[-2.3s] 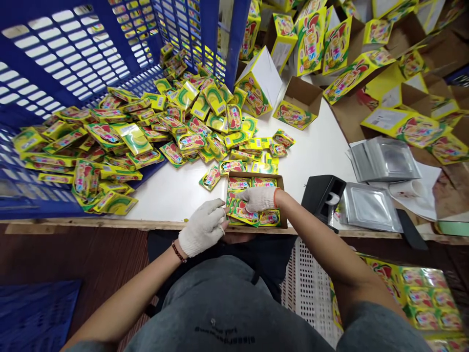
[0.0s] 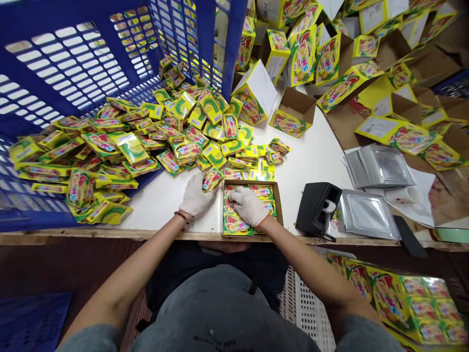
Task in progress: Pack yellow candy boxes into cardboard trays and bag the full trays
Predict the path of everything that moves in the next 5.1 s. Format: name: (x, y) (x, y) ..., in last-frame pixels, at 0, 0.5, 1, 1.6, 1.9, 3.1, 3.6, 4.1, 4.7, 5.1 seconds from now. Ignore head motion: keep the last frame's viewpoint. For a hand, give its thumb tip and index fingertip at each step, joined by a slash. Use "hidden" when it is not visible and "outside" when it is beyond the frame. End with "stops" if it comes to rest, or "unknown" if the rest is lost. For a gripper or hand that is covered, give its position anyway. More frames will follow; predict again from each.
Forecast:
yellow candy box: (212, 180) (238, 185) (235, 190) (232, 191) (231, 191) hidden hidden hidden hidden hidden
yellow candy box: (188, 151) (188, 151) (188, 151) (192, 151) (216, 174) (232, 184) (234, 190) (234, 189) (237, 188) (239, 188)
yellow candy box: (214, 154) (214, 154) (214, 154) (214, 154) (214, 154) (214, 154) (214, 154) (216, 154) (256, 178) (264, 197)
left hand: (216, 188)/(208, 175) (235, 194)/(231, 177) (216, 183)/(216, 173) (199, 162)/(191, 150) (220, 185)/(212, 162) (226, 183)/(230, 180) (209, 174)/(207, 169) (221, 167)/(216, 150) (254, 192)/(247, 170) (262, 192)/(264, 188)
right hand: (232, 202)/(229, 204) (240, 190)/(235, 181) (240, 187)/(234, 185) (238, 194)/(231, 189) (235, 194)/(229, 187) (239, 183)/(232, 169) (240, 186)/(236, 188) (240, 193)/(234, 189) (255, 180)/(249, 166) (278, 193)/(268, 179)

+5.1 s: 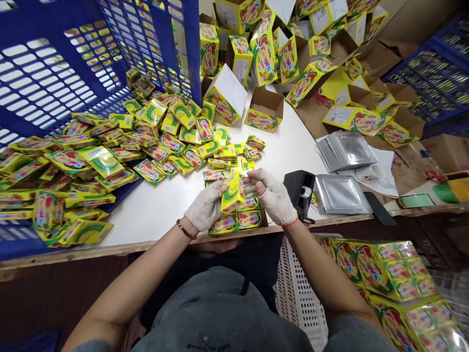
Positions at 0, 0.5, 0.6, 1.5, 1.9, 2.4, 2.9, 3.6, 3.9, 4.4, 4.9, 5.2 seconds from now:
yellow candy box: (233, 193) (251, 213) (248, 214) (247, 220) stops
yellow candy box: (182, 165) (182, 165) (182, 165) (181, 164) (237, 194) (249, 196) (242, 202) (244, 202) (244, 202) (244, 202) hidden hidden
yellow candy box: (218, 163) (218, 163) (218, 163) (218, 163) (218, 163) (218, 163) (219, 162) (240, 174) (242, 186) stops
yellow candy box: (193, 157) (193, 157) (193, 157) (193, 157) (193, 157) (193, 157) (193, 157) (193, 157) (193, 157) (194, 163) (193, 166) (194, 169)
left hand: (235, 188)/(239, 185) (235, 216)/(239, 209) (234, 218)/(236, 213) (185, 169)/(185, 169) (220, 208)/(227, 204) (231, 195)/(231, 189) (213, 168)/(216, 164) unknown
right hand: (250, 188)/(241, 175) (258, 209)/(249, 208) (255, 211)/(248, 210) (243, 220)/(240, 215) (248, 190)/(241, 177) (253, 191)/(242, 188) (243, 205)/(237, 196) (243, 168)/(234, 162) (242, 183)/(236, 182) (234, 202)/(236, 180) (234, 204)/(234, 191) (236, 199)/(233, 192)

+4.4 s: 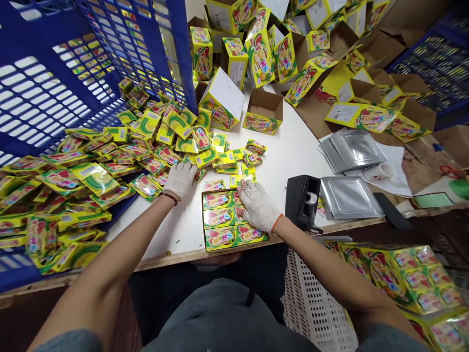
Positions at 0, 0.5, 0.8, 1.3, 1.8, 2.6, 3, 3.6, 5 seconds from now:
yellow candy box: (193, 173) (191, 177) (191, 182) (224, 231) (217, 244) stops
yellow candy box: (146, 187) (146, 187) (146, 187) (146, 187) (149, 190) (220, 215) (213, 220) stops
yellow candy box: (160, 180) (160, 180) (160, 180) (160, 180) (160, 180) (160, 180) (160, 180) (208, 196) (212, 198)
left hand: (191, 178)/(197, 170) (189, 187)/(191, 176) (193, 189)/(190, 177) (226, 236)/(219, 216) (162, 196)/(144, 179) (204, 213)/(207, 206) (188, 198)/(186, 192) (208, 195)/(194, 176) (235, 232)/(237, 212)
right hand: (237, 212)/(238, 189) (236, 215)/(235, 201) (238, 211)/(234, 202) (232, 223)/(229, 207) (216, 234)/(219, 236) (232, 213)/(228, 200) (212, 234)/(213, 211) (225, 203)/(221, 185) (264, 166)/(258, 162)

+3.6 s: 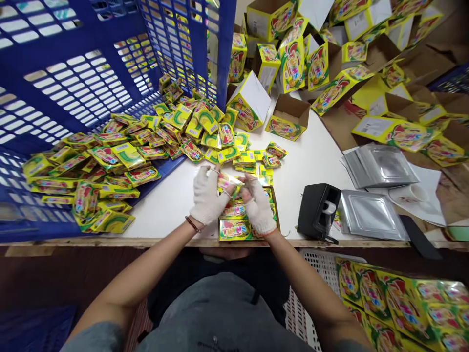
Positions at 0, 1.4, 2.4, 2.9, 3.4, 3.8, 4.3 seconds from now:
yellow candy box: (272, 161) (278, 164) (267, 204) (260, 230) stops
yellow candy box: (265, 174) (265, 174) (265, 170) (276, 192) (259, 207) stops
yellow candy box: hidden (245, 164) (245, 164) (245, 164) (245, 164) (245, 164) (264, 169)
left hand: (227, 185)/(217, 166) (249, 223)/(252, 206) (271, 243)/(280, 234) (266, 235)/(275, 223) (258, 211)/(261, 200) (261, 227)/(263, 207) (250, 209)/(253, 190)
right hand: (243, 194)/(241, 178) (283, 167)/(276, 163) (264, 179)/(260, 170) (278, 192)/(280, 186) (267, 217)/(263, 222) (258, 167)/(251, 157) (274, 169)/(269, 163)

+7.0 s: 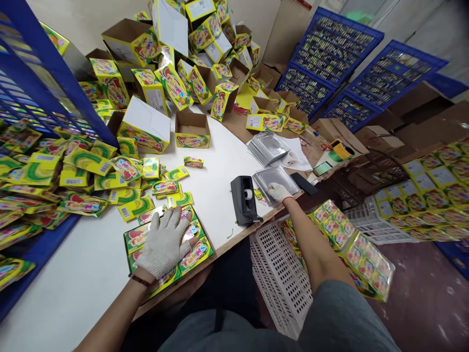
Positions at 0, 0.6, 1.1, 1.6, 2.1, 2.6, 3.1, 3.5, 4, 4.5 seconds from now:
clear plastic cover: (275, 183) hidden hidden hidden (169, 247) (134, 184) (168, 249) (174, 251) stops
clear plastic cover: hidden hidden hidden hidden hidden (219, 176) (236, 188) (241, 179) stops
left hand: (194, 236)/(191, 217) (194, 236)/(190, 216) (194, 236)/(189, 216) (188, 231)/(185, 211) (170, 254)/(167, 227) (120, 237)/(128, 203) (212, 245)/(213, 240) (158, 241)/(151, 232) (123, 218)/(128, 219) (137, 230)/(139, 239)

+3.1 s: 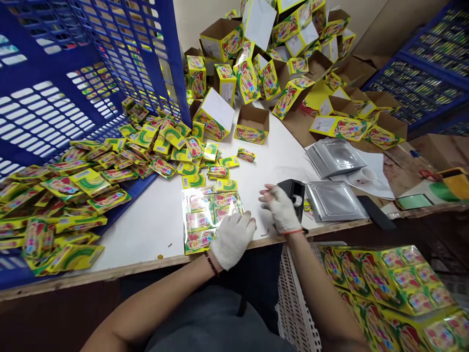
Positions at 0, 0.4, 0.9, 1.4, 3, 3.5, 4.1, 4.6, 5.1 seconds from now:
clear plastic cover: (282, 186) (290, 178) stops
strip of clear tape: hidden hidden hidden hidden hidden hidden (302, 221) (303, 251) (248, 209)
left hand: (250, 229)/(252, 225) (207, 208)/(203, 199) (188, 180)/(188, 183) (193, 193)/(193, 201) (249, 219)/(245, 202) (251, 223)/(245, 203) (250, 224)/(245, 199) (250, 226)/(245, 201) (249, 224)/(242, 198)
right hand: (264, 193)/(265, 187) (234, 191)/(229, 180) (239, 190)/(234, 180) (239, 196)/(233, 187) (319, 224)/(313, 224) unknown

